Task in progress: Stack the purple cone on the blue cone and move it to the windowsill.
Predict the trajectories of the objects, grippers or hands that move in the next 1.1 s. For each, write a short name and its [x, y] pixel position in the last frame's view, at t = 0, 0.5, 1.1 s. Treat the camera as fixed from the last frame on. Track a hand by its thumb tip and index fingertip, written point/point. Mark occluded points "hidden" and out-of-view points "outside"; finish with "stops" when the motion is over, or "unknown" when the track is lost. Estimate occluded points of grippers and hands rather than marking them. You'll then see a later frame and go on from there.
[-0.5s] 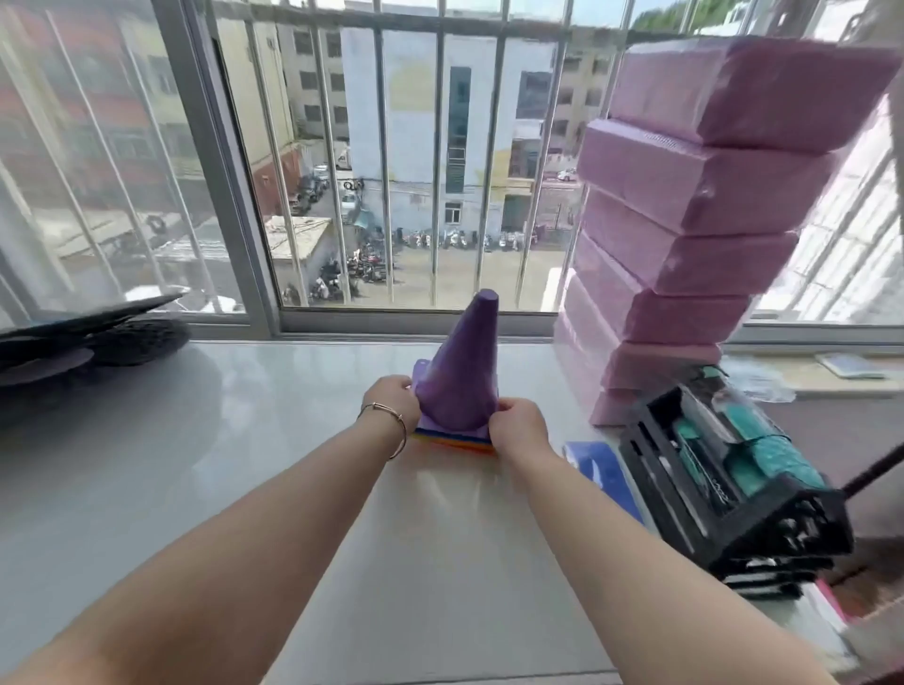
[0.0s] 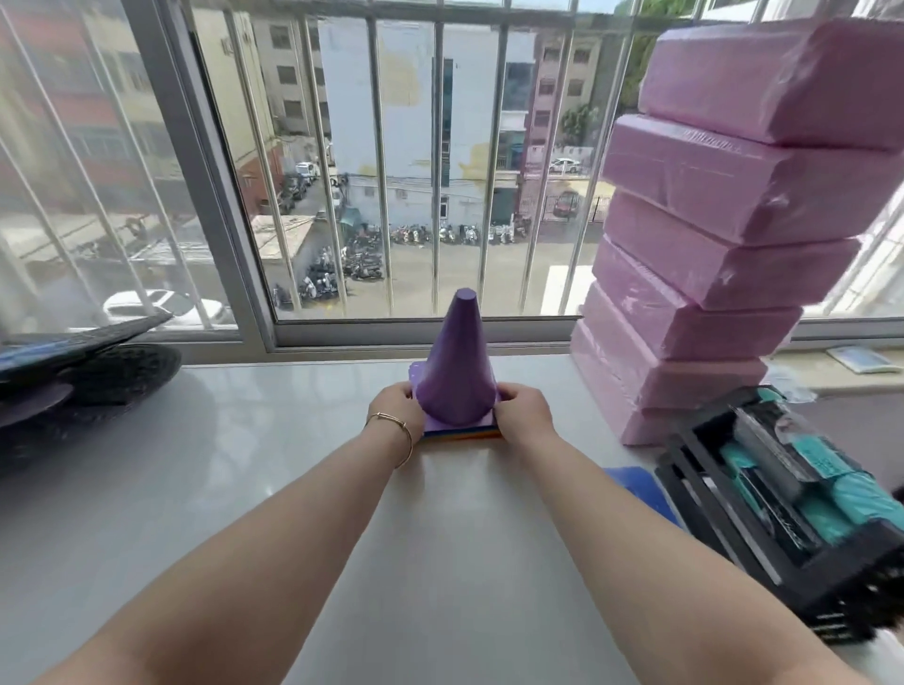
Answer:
stack of cones with purple cone on top: [456, 371] [457, 357] [458, 353]
right hand: [507, 420]/[492, 415] [506, 405]/[484, 400] [507, 397]/[505, 398]

